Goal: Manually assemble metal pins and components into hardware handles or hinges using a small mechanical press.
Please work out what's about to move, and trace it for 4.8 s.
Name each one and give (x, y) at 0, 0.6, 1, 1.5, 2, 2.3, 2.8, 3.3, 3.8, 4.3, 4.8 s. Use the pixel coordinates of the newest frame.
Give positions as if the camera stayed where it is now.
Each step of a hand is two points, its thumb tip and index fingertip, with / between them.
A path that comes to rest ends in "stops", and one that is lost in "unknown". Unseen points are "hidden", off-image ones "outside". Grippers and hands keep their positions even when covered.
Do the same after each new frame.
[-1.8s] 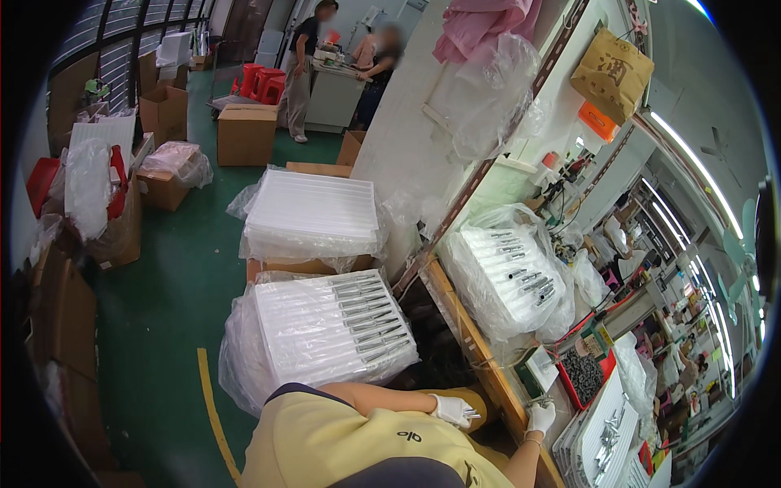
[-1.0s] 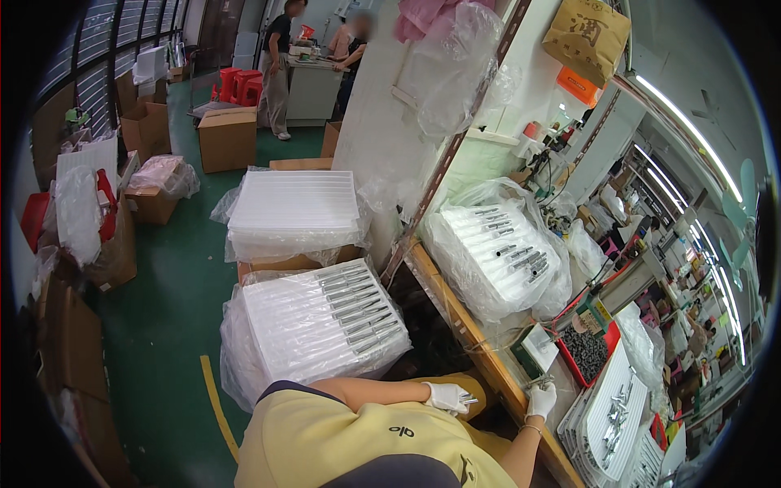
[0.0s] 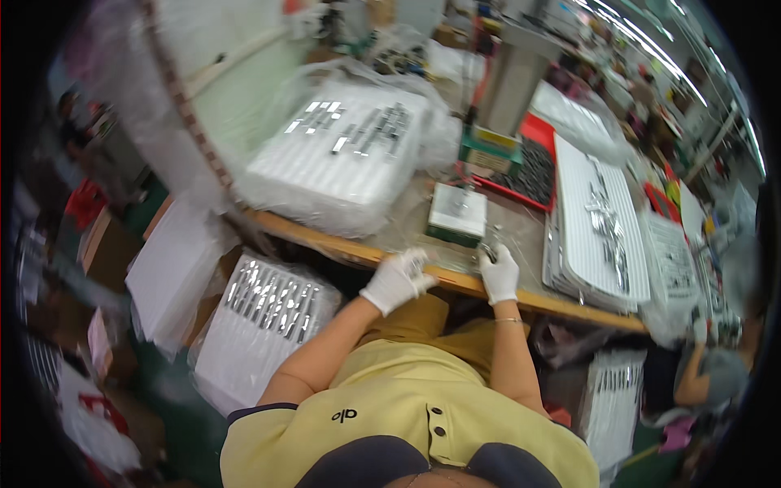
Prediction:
bunch of short chrome tubes: (415, 265) (435, 198) (429, 214) (454, 253) (457, 255) (473, 275) (454, 245) (336, 137) (303, 142) (314, 150) (319, 154)
metal tweezers: (488, 251) (485, 219) (470, 212) (493, 242) (526, 246) (514, 247) (547, 229) (526, 200) (518, 191) (528, 240) (515, 242)
small dark grey plug: hidden hidden hidden hidden hidden hidden hidden hidden hidden (512, 227) (496, 231)
left hand: (435, 281)/(434, 262) (446, 207)/(442, 200) (439, 224)/(437, 219) (468, 268)/(462, 256) (468, 269)/(467, 266) (482, 287)/(478, 282) (469, 269)/(464, 262) (339, 149)/(334, 142) (315, 152)/(308, 151) (308, 156)/(314, 147) (311, 154)/(324, 151)
right hand: (482, 252)/(490, 252) (477, 218)/(484, 214) (462, 213)/(470, 206) (484, 241)/(484, 239) (536, 235)/(523, 228) (528, 236)/(512, 234) (551, 229)/(538, 219) (528, 201)/(530, 201) (527, 193)/(523, 195) (529, 243)/(529, 240) (515, 248)/(516, 244)

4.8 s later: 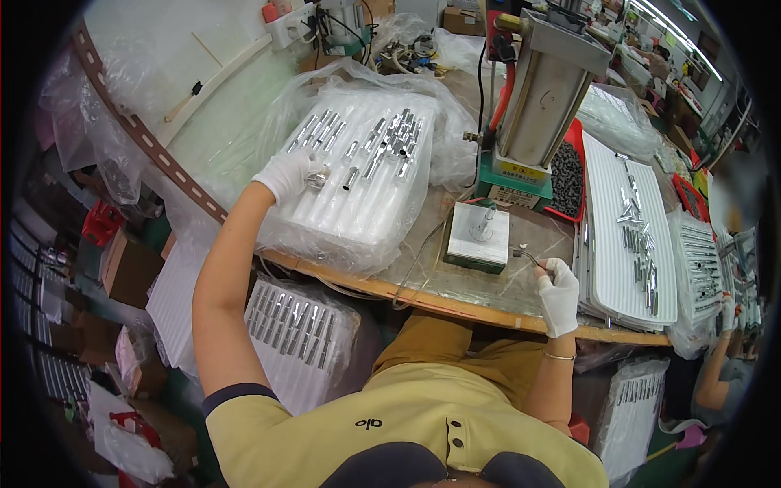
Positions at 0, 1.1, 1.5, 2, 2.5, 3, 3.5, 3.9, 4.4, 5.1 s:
bunch of short chrome tubes: (316, 178) (426, 317) (403, 333) (404, 327) (410, 325) (416, 327) (417, 326) (414, 325) (408, 324) (404, 322)
metal tweezers: (538, 265) (529, 297) (521, 311) (522, 317) (530, 312) (525, 316) (527, 315) (520, 316) stops
left hand: (307, 180)/(322, 174) (438, 333)/(432, 318) (420, 354)/(415, 337) (421, 351)/(410, 326) (425, 347)/(416, 326) (429, 346)/(421, 329) (430, 346)/(423, 327) (427, 348)/(421, 328) (422, 347)/(418, 324) (418, 344)/(414, 321)
right hand: (538, 271)/(539, 266) (528, 274)/(525, 276) (525, 288)/(520, 291) (526, 294)/(523, 294) (529, 296)/(525, 299) (530, 297)/(527, 299) (532, 298)/(527, 298) (524, 297)/(521, 301) (521, 294)/(517, 295) (518, 291)/(515, 292)

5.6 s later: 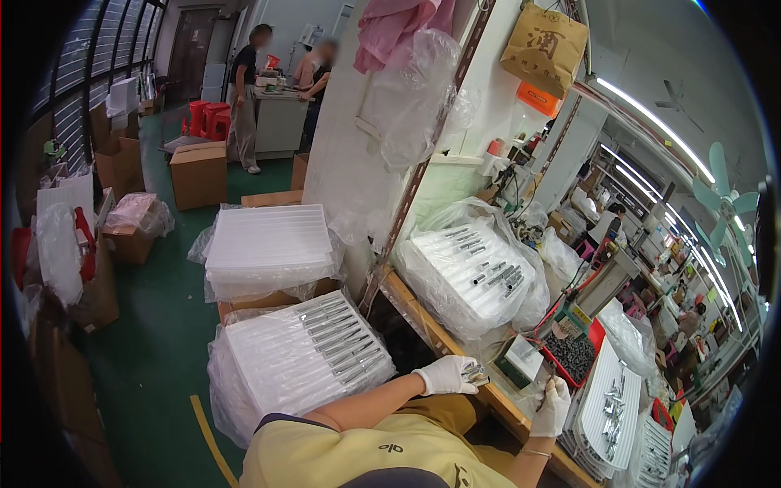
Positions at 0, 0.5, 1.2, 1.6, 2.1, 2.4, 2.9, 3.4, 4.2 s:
bunch of short chrome tubes: (475, 373) (477, 374) (481, 379) (477, 376) (487, 367) (515, 380) (518, 402) (518, 377) (504, 363)
left hand: (475, 392)/(478, 377) (477, 393)/(480, 379) (481, 394)/(482, 381) (479, 395)/(480, 381) (490, 384)/(489, 373) (516, 394)/(517, 385) (518, 404)/(526, 396) (521, 391)/(524, 382) (508, 379)/(515, 370)
right hand: (552, 381)/(551, 381) (554, 383)/(552, 383) (556, 387)/(555, 387) (554, 384)/(552, 383) (543, 384)/(542, 385) (545, 402)/(547, 399) (548, 422)/(547, 419) (602, 429)/(606, 434) (548, 392)/(553, 388)

